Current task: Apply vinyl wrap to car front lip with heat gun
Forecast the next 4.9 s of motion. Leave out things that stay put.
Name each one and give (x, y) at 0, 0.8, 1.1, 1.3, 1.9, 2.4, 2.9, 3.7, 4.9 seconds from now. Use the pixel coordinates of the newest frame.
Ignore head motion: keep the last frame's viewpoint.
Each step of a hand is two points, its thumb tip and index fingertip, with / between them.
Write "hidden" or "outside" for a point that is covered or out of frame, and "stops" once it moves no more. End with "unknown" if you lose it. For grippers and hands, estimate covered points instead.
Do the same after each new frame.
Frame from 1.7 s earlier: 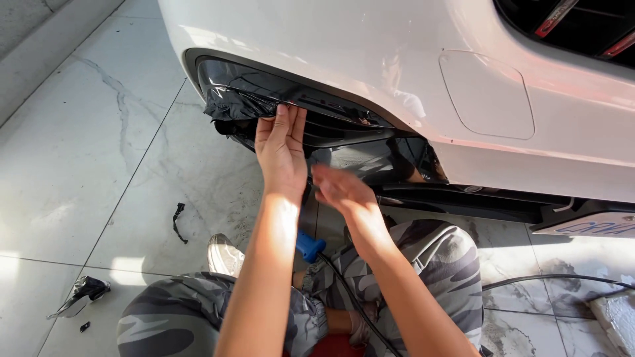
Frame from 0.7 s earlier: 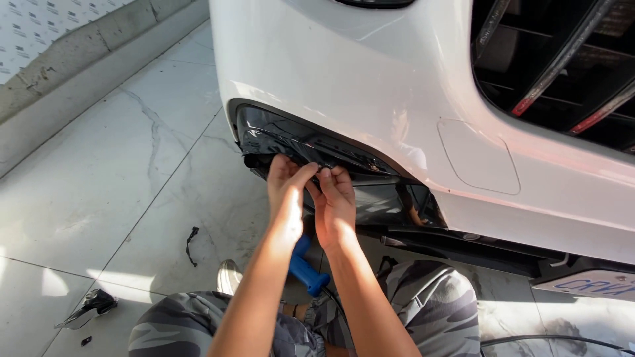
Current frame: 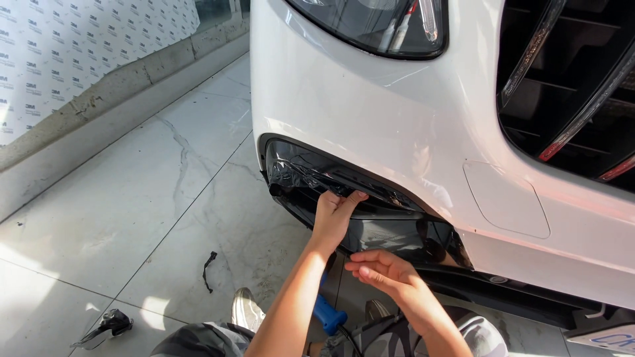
black vinyl wrap film: (316, 181) (321, 188) (325, 186) (327, 184) (341, 185) (348, 193) (358, 199) (365, 202) (364, 203)
left hand: (366, 193)/(338, 218) (362, 206)/(355, 223) (367, 205)/(351, 227) (369, 206)/(355, 222) (366, 203)/(359, 217) (395, 217)/(374, 203) (423, 223)/(422, 225) (412, 231)/(413, 248) (402, 234)/(394, 262)
right hand: (361, 266)/(349, 255) (383, 210)/(382, 208) (385, 220)/(385, 220) (385, 217)/(385, 216) (403, 213)/(404, 209) (402, 225)/(405, 223) (398, 238)/(400, 235) (437, 229)/(430, 233) (444, 225)/(444, 227)

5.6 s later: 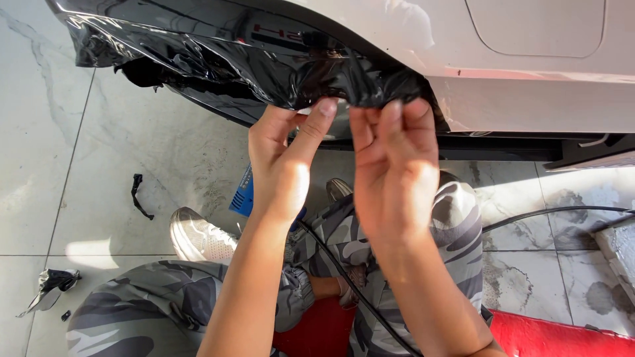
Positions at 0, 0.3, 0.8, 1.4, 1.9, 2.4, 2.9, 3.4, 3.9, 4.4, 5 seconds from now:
black vinyl wrap film: (253, 64) (256, 66) (146, 48) (210, 68) (46, 116) outside (26, 144) (59, 136) (50, 123) (61, 140) (103, 146)
left hand: (326, 107)/(332, 108) (342, 108)/(326, 123) (351, 83)/(276, 124) (215, 107)/(168, 171) (45, 224)/outside outside outside outside outside/(3, 103) (11, 88)/(17, 135) (66, 109)/(77, 140)
right hand: (384, 116)/(398, 112) (359, 139)/(372, 139) (329, 172)/(337, 179) (250, 226)/(242, 226) (184, 258)/(162, 234) (4, 26)/(8, 75) (31, 92)/(44, 144) (65, 114)/(67, 157) (71, 133)/(100, 174) (83, 153)/(107, 179) (123, 163)/(140, 183)

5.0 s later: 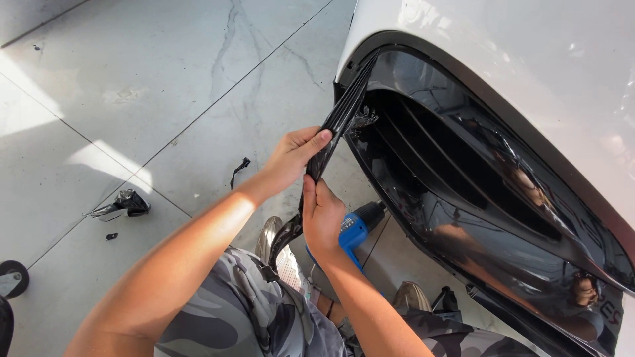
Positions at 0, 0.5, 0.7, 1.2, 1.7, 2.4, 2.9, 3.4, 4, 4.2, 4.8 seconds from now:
black vinyl wrap film: (317, 164) (271, 228) (358, 102) (350, 109) (340, 125) (336, 135) (334, 142) (304, 122) (323, 208) (326, 166) (336, 142)
left hand: (329, 130)/(318, 155) (365, 64)/(333, 97) (359, 71)/(338, 99) (337, 112)/(337, 124) (327, 135)/(330, 152) (322, 152)/(320, 170) (317, 159)/(318, 175) (293, 126)/(303, 121) (343, 75)/(332, 97) (343, 81)/(333, 99) (324, 93)/(321, 122)
right hand: (312, 179)/(307, 200) (300, 178)/(299, 185) (303, 167)/(310, 155) (316, 204)/(316, 201) (309, 229)/(306, 238) (302, 248)/(303, 255) (302, 248)/(307, 255) (288, 214)/(301, 198) (333, 172)/(315, 165) (326, 136)/(335, 130) (341, 135)/(332, 130)

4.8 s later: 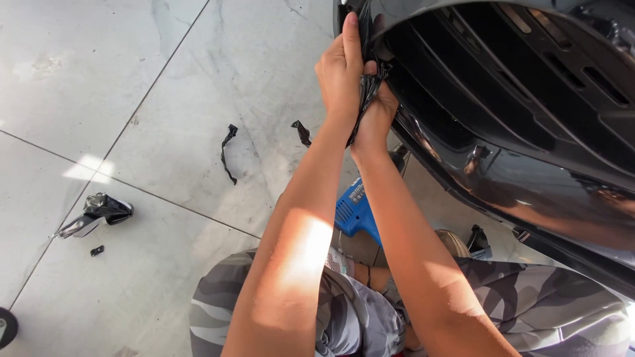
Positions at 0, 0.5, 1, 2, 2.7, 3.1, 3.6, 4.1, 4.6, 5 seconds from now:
black vinyl wrap film: (367, 91) (360, 85) (360, 97) (358, 110) (360, 129) (363, 158) (364, 186) (373, 206) (381, 211) (388, 245)
left hand: (353, 19)/(347, 66) (345, 59)/(341, 98) (343, 76)/(349, 104) (342, 96)/(352, 118) (339, 116)/(354, 137) (339, 133)/(358, 153) (344, 162)/(361, 178) (349, 189)/(367, 203) (354, 196)/(372, 213) (368, 230)/(378, 249)
right hand: (368, 80)/(355, 75) (366, 97)/(352, 104) (363, 111)/(358, 141) (363, 129)/(362, 161) (365, 146)/(368, 179) (368, 160)/(371, 194) (373, 184)/(373, 215) (382, 205)/(375, 228) (391, 217)/(384, 244) (397, 274)/(396, 301)

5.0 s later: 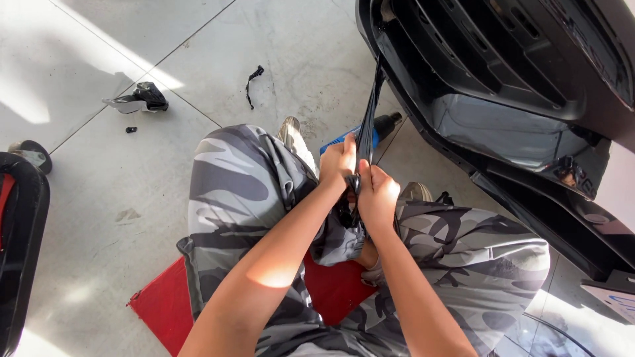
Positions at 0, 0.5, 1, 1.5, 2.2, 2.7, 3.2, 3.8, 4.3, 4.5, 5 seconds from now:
black vinyl wrap film: (364, 149) (384, 171) (420, 204) (453, 131) (383, 103) (351, 117) (349, 118) stops
left hand: (351, 139)/(357, 164) (370, 165)/(368, 192) (461, 242)/(423, 185) (434, 129)/(421, 105) (415, 18)/outside (361, 46)/(393, 12) (366, 51)/(395, 20) (366, 46)/(390, 22) (350, 45)/(389, 19) (366, 47)/(387, 24) (364, 52)/(390, 21)
right hand: (366, 163)/(362, 189) (382, 198)/(391, 213) (444, 192)/(424, 186) (463, 123)/(483, 122) (400, 115)/(402, 104) (370, 128)/(361, 122) (368, 130)/(360, 124) (371, 130)/(361, 126) (370, 132)/(361, 127) stops

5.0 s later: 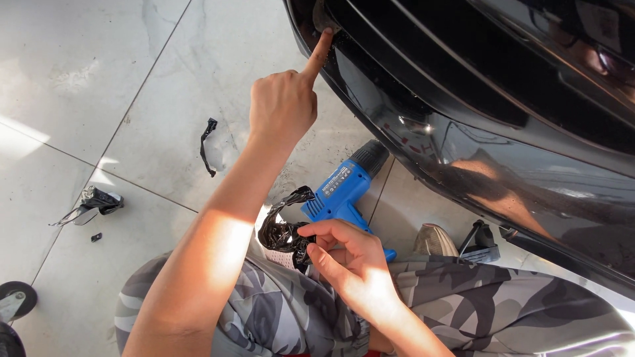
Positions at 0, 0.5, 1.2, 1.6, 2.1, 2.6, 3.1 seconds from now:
black vinyl wrap film: (286, 231) (284, 233) (285, 233) (285, 232) (285, 234) (282, 231) (316, 196)
left hand: (303, 86)/(324, 34) (306, 86)/(331, 33) (285, 89)/(322, 25) (285, 81)/(322, 19) (302, 91)/(332, 31) (305, 93)/(336, 31) (254, 86)/(268, 76)
right hand: (311, 247)/(301, 236) (308, 248)/(298, 238) (309, 246)/(297, 237) (311, 245)/(299, 236) (307, 248)/(295, 238) (305, 248)/(292, 241) (322, 232)/(338, 189)

